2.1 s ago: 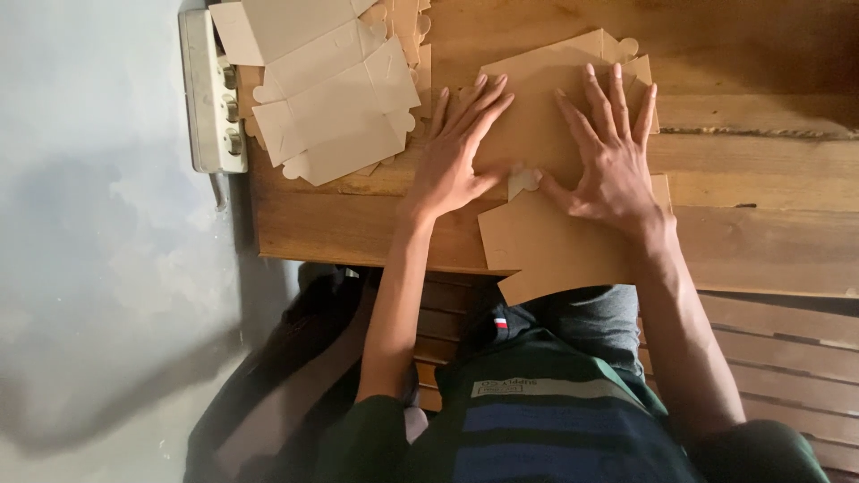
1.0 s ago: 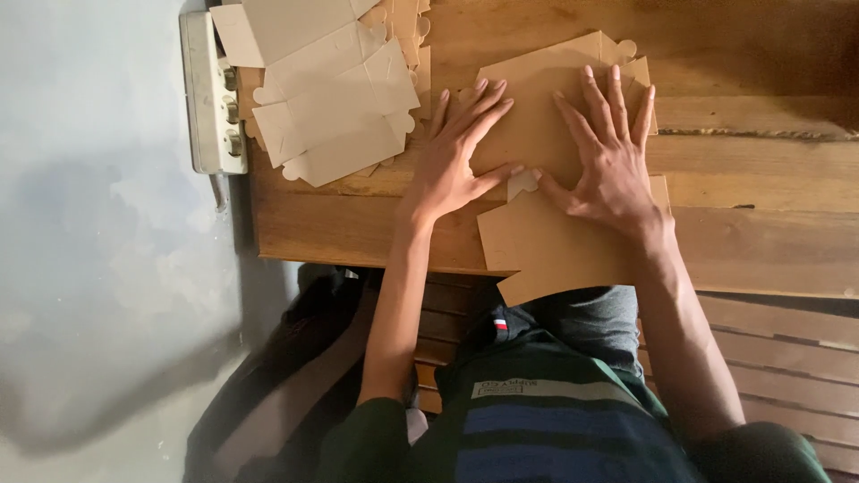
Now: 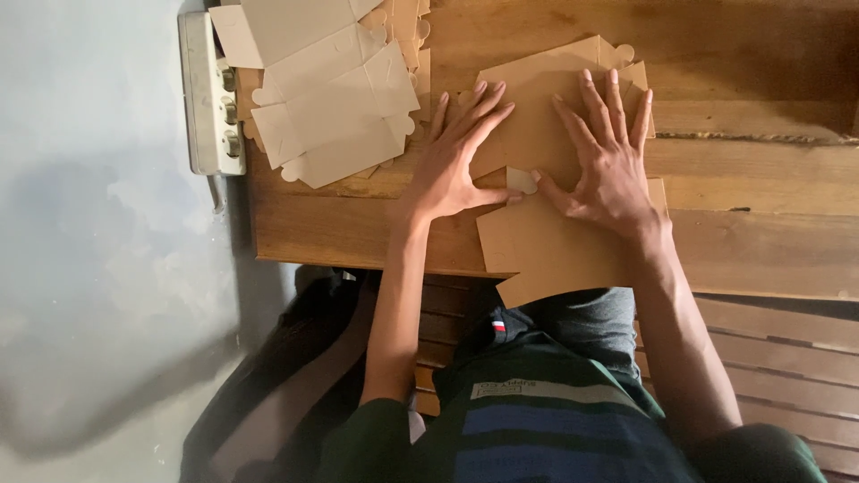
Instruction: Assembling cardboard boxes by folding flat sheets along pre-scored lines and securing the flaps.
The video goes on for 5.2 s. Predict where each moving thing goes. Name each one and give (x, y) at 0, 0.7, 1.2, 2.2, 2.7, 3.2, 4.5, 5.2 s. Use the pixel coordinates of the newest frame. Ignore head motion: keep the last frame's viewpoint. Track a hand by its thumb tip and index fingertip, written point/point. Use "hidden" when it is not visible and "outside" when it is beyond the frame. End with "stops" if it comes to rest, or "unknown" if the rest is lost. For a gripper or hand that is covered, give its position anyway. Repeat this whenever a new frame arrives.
flat die-cut cardboard box blank: (560, 170) (560, 171) (560, 172) (561, 172) (567, 180) (533, 210) (552, 195) (557, 187)
left hand: (523, 205)/(509, 102) (517, 163)/(502, 90) (524, 193)/(505, 92) (517, 161)/(504, 94) (514, 196)/(500, 108) (391, 185)/(399, 118) (535, 208)/(518, 190) (528, 203)/(518, 186)
right hand: (538, 175)/(555, 98) (538, 175)/(558, 98) (540, 175)/(556, 98) (539, 176)/(554, 102) (521, 200)/(535, 184) (544, 230)/(548, 219) (608, 205)/(616, 185) (623, 182)/(628, 159)

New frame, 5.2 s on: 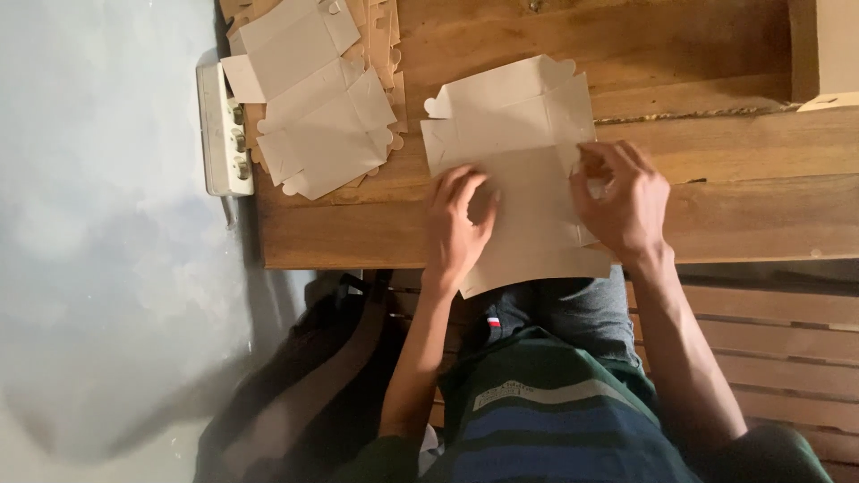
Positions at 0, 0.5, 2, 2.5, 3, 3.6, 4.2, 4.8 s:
left hand: (496, 192)/(485, 178) (543, 191)/(525, 148) (542, 222)/(515, 133) (557, 213)/(514, 129) stops
right hand: (580, 165)/(581, 145) (596, 133)/(590, 119) (530, 166)/(546, 120) (537, 119)/(579, 66) (528, 90)/(580, 28) (546, 152)/(604, 79) (535, 112)/(604, 30) (535, 116)/(601, 8)

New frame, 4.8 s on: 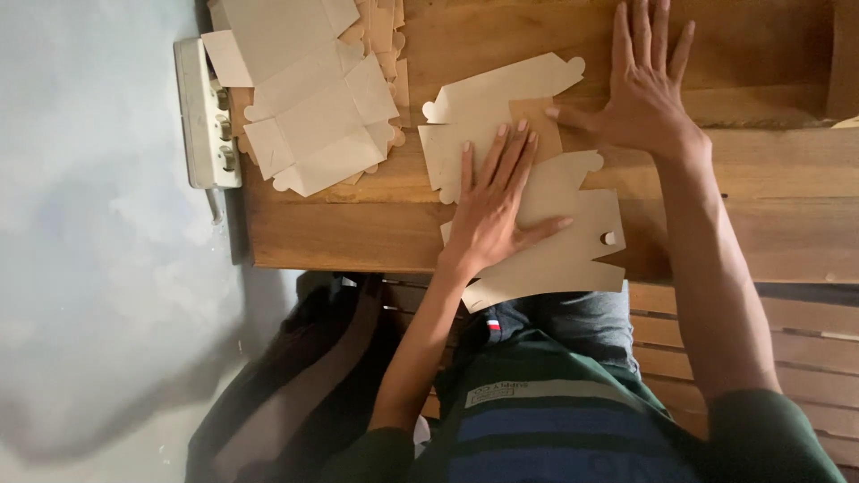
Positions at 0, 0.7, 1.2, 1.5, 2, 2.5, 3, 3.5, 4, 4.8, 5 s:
left hand: (569, 224)/(527, 135) (568, 226)/(527, 134) (569, 227)/(529, 134) (569, 225)/(528, 135) (569, 225)/(528, 135) (570, 225)/(529, 134) (568, 225)/(528, 135) (568, 224)/(528, 136) (569, 224)/(529, 133) (558, 220)/(529, 134) (536, 216)/(531, 136)
right hand: (550, 118)/outside (556, 193)/(637, 71) (547, 156)/(637, 49) (548, 139)/(639, 20) (540, 102)/outside (557, 148)/(635, 21) (553, 172)/(635, 47) (542, 133)/outside (542, 105)/outside (524, 212)/(531, 162) (532, 191)/(536, 142)

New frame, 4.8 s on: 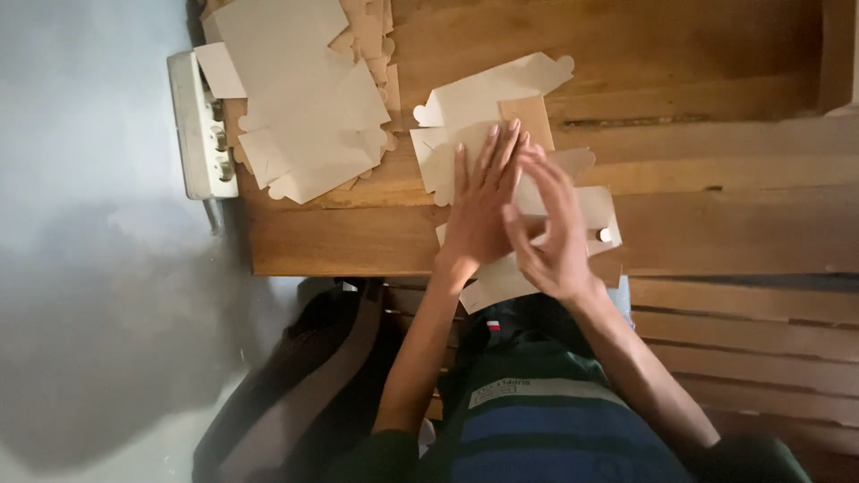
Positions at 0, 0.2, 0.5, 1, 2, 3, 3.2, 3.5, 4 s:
left hand: (554, 218)/(521, 134) (533, 215)/(523, 135) (548, 224)/(522, 133) (550, 222)/(523, 132) (566, 222)/(521, 133) (562, 221)/(521, 136) (532, 200)/(504, 142) (463, 189)/(410, 154) (499, 187)/(477, 143)
right hand: (519, 212)/(523, 162) (527, 191)/(528, 142) (531, 180)/(542, 125) (538, 170)/(552, 118) (541, 101)/(601, 47) (549, 148)/(612, 74) (549, 135)/(611, 65) (541, 133)/(556, 75) (541, 161)/(542, 101)

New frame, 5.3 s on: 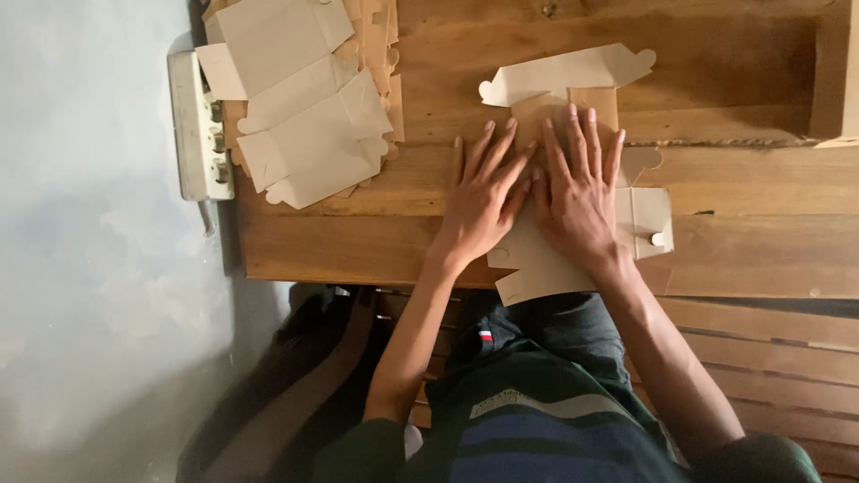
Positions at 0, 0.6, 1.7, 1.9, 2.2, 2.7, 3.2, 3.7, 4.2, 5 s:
left hand: (525, 187)/(530, 145) (529, 194)/(514, 103) (520, 132)/(499, 66) (525, 102)/(498, 34) (524, 102)/(497, 34) (522, 157)/(476, 84) (516, 116)/(471, 53) (515, 101)/(471, 41) (525, 158)/(472, 84) (523, 102)/(460, 35)
right hand: (540, 171)/(551, 120) (523, 144)/(564, 94) (536, 146)/(557, 98) (509, 166)/(553, 101) (497, 190)/(548, 97) (500, 189)/(539, 100) (497, 190)/(538, 100) (496, 191)/(540, 99) (508, 182)/(540, 100) (497, 190)/(538, 98)

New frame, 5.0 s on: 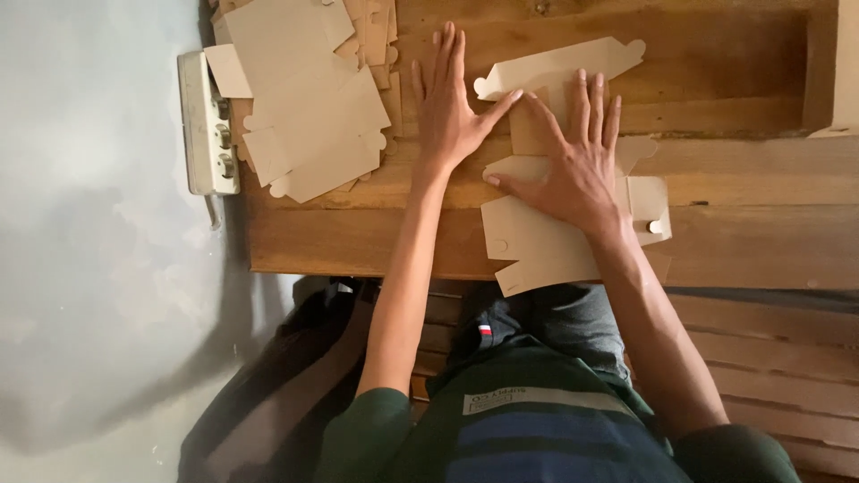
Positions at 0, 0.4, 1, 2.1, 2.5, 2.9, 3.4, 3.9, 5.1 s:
flat die-cut cardboard box blank: (564, 166) (564, 167) (564, 165) (565, 170) (565, 169) (563, 167) (563, 171) (549, 151) (539, 179)
left hand: (517, 96)/(455, 31) (518, 129)/(458, 52) (521, 145)/(456, 79) (519, 109)/(457, 37) (524, 152)/(463, 75) (516, 110)/(455, 61) (493, 116)/(487, 88) (441, 125)/(471, 113) (562, 141)/(572, 94)
right hand: (491, 181)/(530, 89) (492, 180)/(532, 90) (505, 170)/(532, 91) (491, 182)/(534, 89) (507, 173)/(560, 80) (544, 133)/(557, 110) (526, 144)/(538, 128) (603, 119)/(595, 134) (573, 141)/(581, 116)

